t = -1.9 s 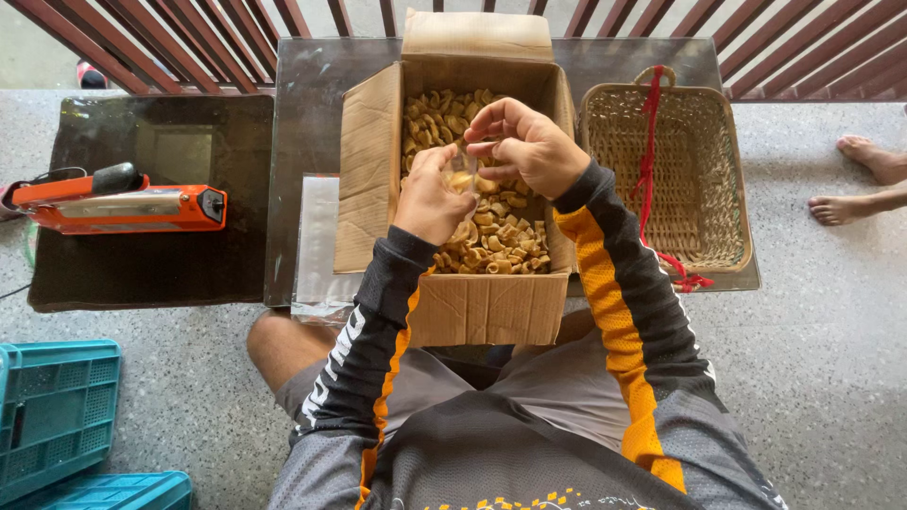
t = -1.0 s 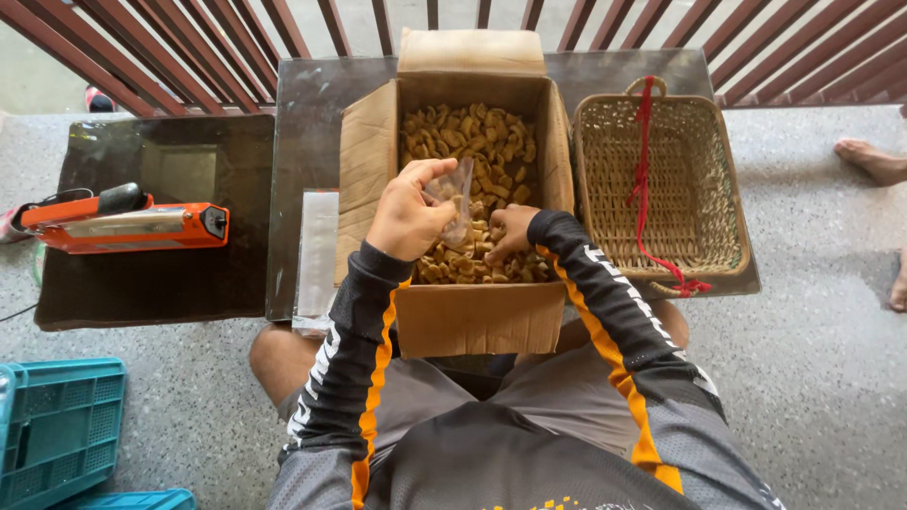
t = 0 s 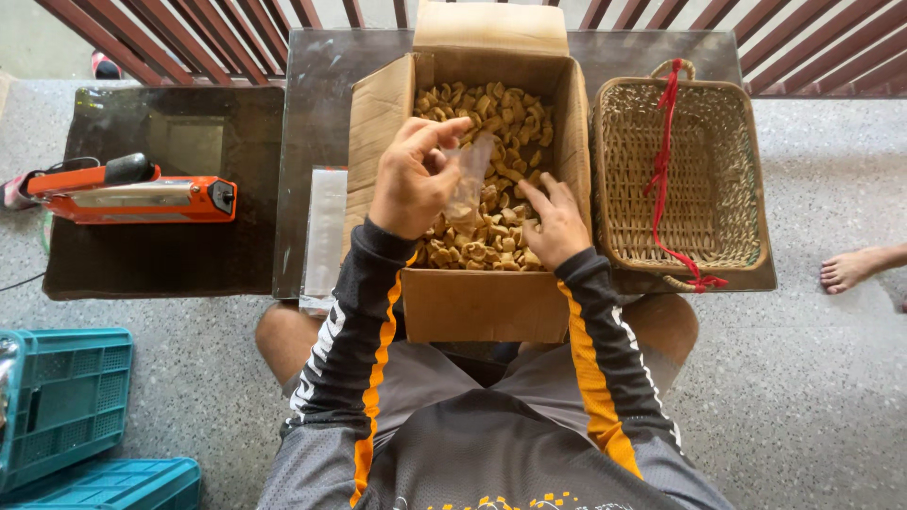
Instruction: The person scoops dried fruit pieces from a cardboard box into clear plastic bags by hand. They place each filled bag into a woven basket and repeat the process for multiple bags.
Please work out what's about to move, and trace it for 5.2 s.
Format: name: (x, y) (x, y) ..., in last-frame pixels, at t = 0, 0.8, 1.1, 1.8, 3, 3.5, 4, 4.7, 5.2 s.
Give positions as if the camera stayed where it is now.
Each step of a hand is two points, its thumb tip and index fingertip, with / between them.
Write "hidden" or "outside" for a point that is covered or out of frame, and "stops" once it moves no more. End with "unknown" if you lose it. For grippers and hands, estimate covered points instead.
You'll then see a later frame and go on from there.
clear plastic bag: (465, 181) (408, 232) stops
left hand: (449, 162)/(462, 121) (304, 269)/(312, 266) (366, 297)/(352, 302) (363, 297)/(380, 289) (408, 262)/(405, 252) (407, 264)/(403, 253) (411, 276)/(401, 266) (352, 224)/(356, 224) (361, 263)/(365, 264)
right hand: (534, 216)/(534, 195) (582, 226)/(593, 213) (592, 227)/(597, 216) (591, 220)/(598, 200) (535, 223)/(557, 187) (535, 223)/(557, 186) (539, 225)/(556, 189) (497, 251)/(502, 212) (502, 223)/(506, 217)

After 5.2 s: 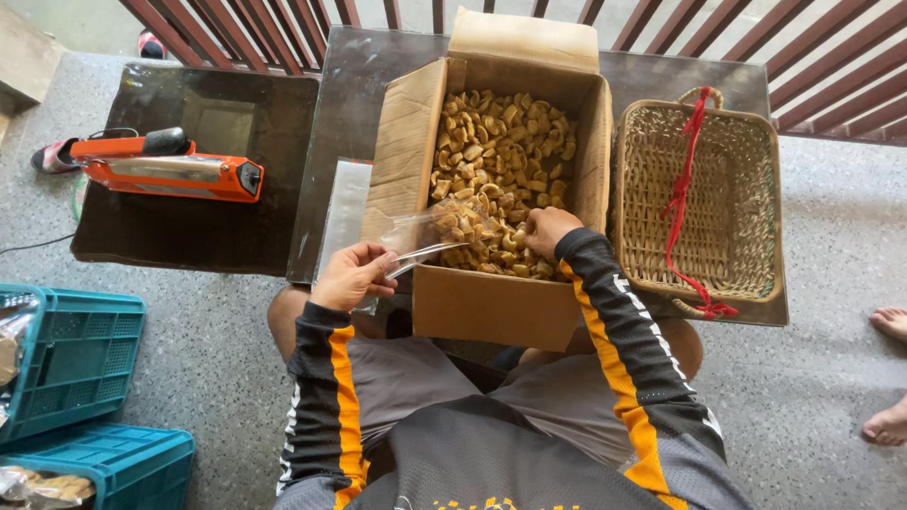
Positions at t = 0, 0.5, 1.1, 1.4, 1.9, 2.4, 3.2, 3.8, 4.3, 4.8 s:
clear plastic bag: (437, 232) (441, 236) (457, 210) (483, 205) (491, 205) (513, 207) (497, 190) (515, 168) (485, 154) (495, 173)
handful of dried fruit pieces: hidden hidden hidden hidden (532, 220) (534, 159) hidden hidden hidden hidden
left hand: (390, 255)/(392, 257) (382, 252)/(389, 248) (450, 193)/(447, 190) (461, 167)/(459, 179) (477, 194)/(477, 190) (510, 184)/(514, 157) (484, 178)/(480, 134) (508, 236)/(515, 190) (492, 231)/(491, 169) (496, 234)/(499, 179)
right hand: (527, 235)/(532, 229) (522, 224)/(529, 211) (504, 257)/(512, 219) (504, 257)/(509, 222) (530, 216)/(530, 206) (556, 153)/(554, 129) (511, 191)/(506, 184) (579, 122)/(571, 91) (537, 227)/(545, 198) (544, 223)/(542, 205)

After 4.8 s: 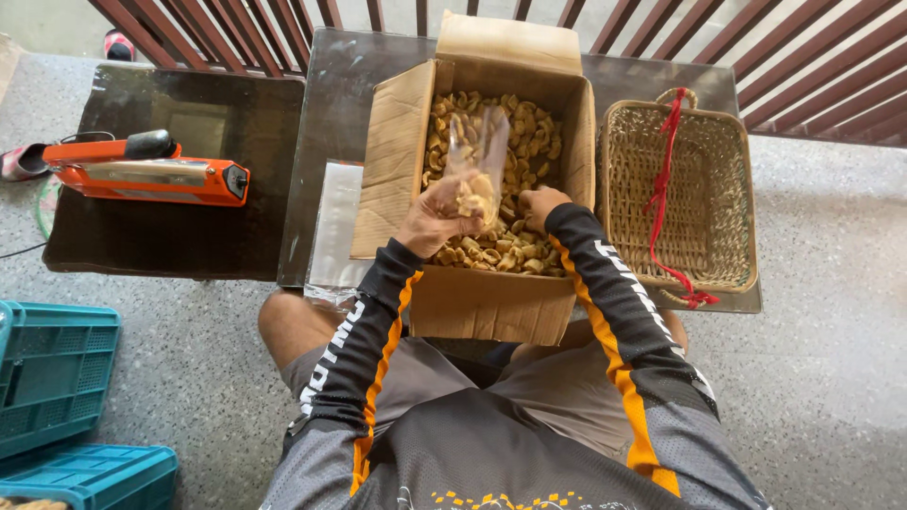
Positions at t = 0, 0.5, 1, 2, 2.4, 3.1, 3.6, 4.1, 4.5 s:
clear plastic bag: (476, 167) (490, 180) (479, 171) (651, 111) (628, 121) stops
left hand: (480, 227)/(480, 174) (483, 233)/(476, 181) (479, 229)/(470, 174) (453, 199)/(460, 159) (397, 234)/(406, 203) (326, 312)/(328, 312) (334, 294)/(338, 292) (335, 304)/(336, 292) (329, 319)/(326, 312)
right hand: (526, 218)/(523, 201) (544, 145)/(542, 119) (528, 131)/(518, 119) (692, 92)/(706, 98) (662, 90)/(671, 84) (534, 184)/(530, 158) (463, 245)/(454, 225) stops

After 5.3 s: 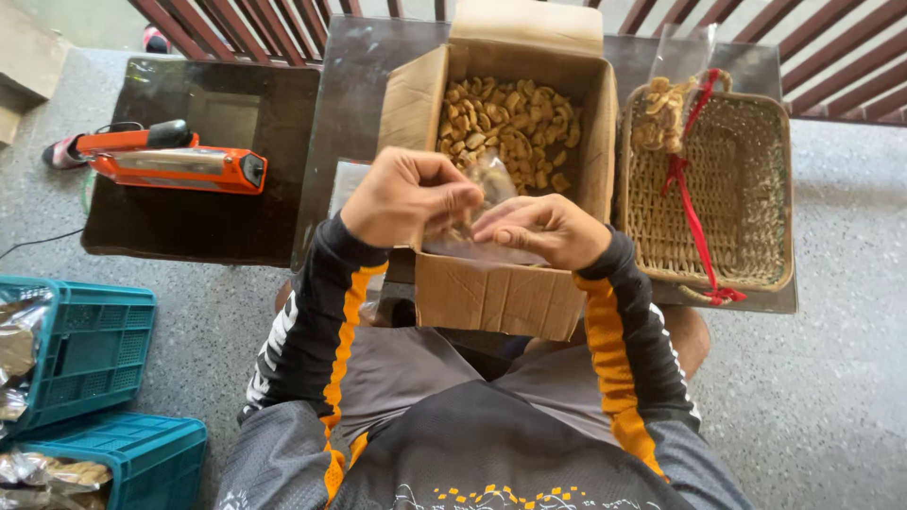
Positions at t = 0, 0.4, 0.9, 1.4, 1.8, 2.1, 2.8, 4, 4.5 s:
clear plastic bag: (479, 210) (539, 115) (512, 141) (493, 193) (463, 177) (486, 181) (524, 160) (501, 134) (504, 138)
left hand: (470, 187)/(476, 194) (441, 208)/(473, 189) (468, 180)/(464, 172) (474, 205)/(465, 199) (453, 196)/(473, 182) (457, 161)/(469, 145) (501, 149)/(504, 120) (483, 138)/(486, 96) (493, 141)/(492, 101)
right hand: (502, 235)/(485, 235) (567, 119)/(536, 107) (521, 169)/(566, 133) (508, 184)/(513, 187) (512, 116)/(514, 109) (517, 121)/(550, 79) (565, 126)/(564, 111) (518, 174)/(541, 129) (561, 170)/(556, 136)

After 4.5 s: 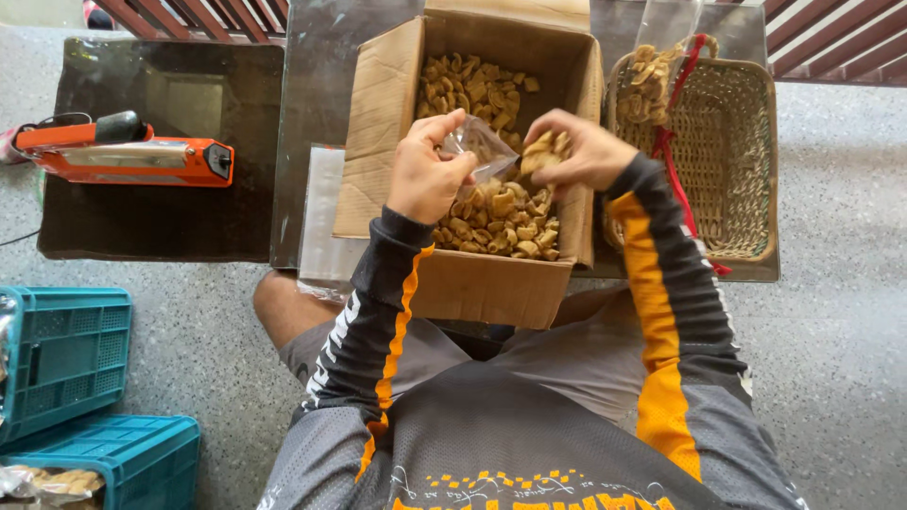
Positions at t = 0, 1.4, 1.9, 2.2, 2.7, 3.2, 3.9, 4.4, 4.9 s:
clear plastic bag: (479, 150) (482, 151) (485, 143) (485, 154) (482, 119) (509, 108) (456, 145) (493, 147) (607, 99)
handful of dried fruit pieces: hidden (502, 192) (545, 134) (495, 121) hidden hidden hidden hidden hidden
left hand: (468, 156)/(464, 114) (466, 145)/(464, 104) (467, 141)/(463, 98) (476, 142)/(476, 99) (462, 118)/(422, 55) (513, 170)/(504, 128) (476, 203)/(453, 145) (501, 201)/(473, 137) (539, 192)/(511, 105)
right hand: (540, 178)/(532, 143) (511, 206)/(508, 182) (535, 142)/(532, 127) (499, 130)/(480, 92) (519, 106)/(512, 101) (594, 46)/(582, 17) (526, 168)/(521, 152) (517, 143)/(502, 84) (675, 47)/(671, 47)

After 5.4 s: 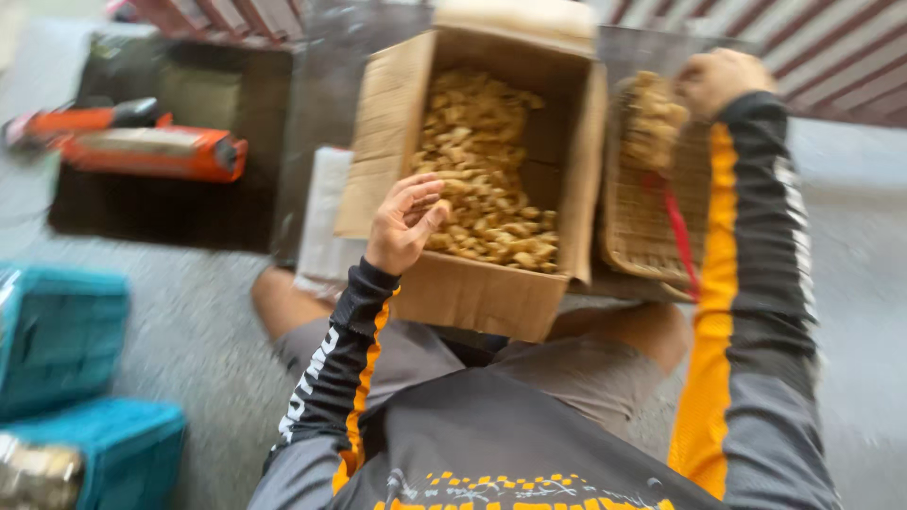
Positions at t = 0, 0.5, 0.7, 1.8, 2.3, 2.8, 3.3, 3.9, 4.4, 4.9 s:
clear plastic bag: hidden (339, 230) (339, 230) (333, 218) (310, 246) (509, 143) (483, 176) (476, 200) (479, 192) (478, 155)
left hand: (442, 210)/(438, 185) (346, 292)/(349, 286) (349, 299)/(339, 299) (327, 283)/(330, 280) (323, 274)/(321, 268) (416, 226)/(456, 195) (435, 218)/(436, 217) (452, 239)/(459, 233) (433, 178)/(438, 165) (461, 172)/(472, 152)
right hand: (692, 85)/(686, 82) (492, 211)/(489, 194) (480, 225)/(477, 207) (477, 222)/(477, 205) (420, 277)/(400, 212) (529, 143)/(503, 138) (517, 168)/(562, 137) (483, 225)/(491, 221) (492, 220)/(504, 190) (501, 248)/(502, 223)

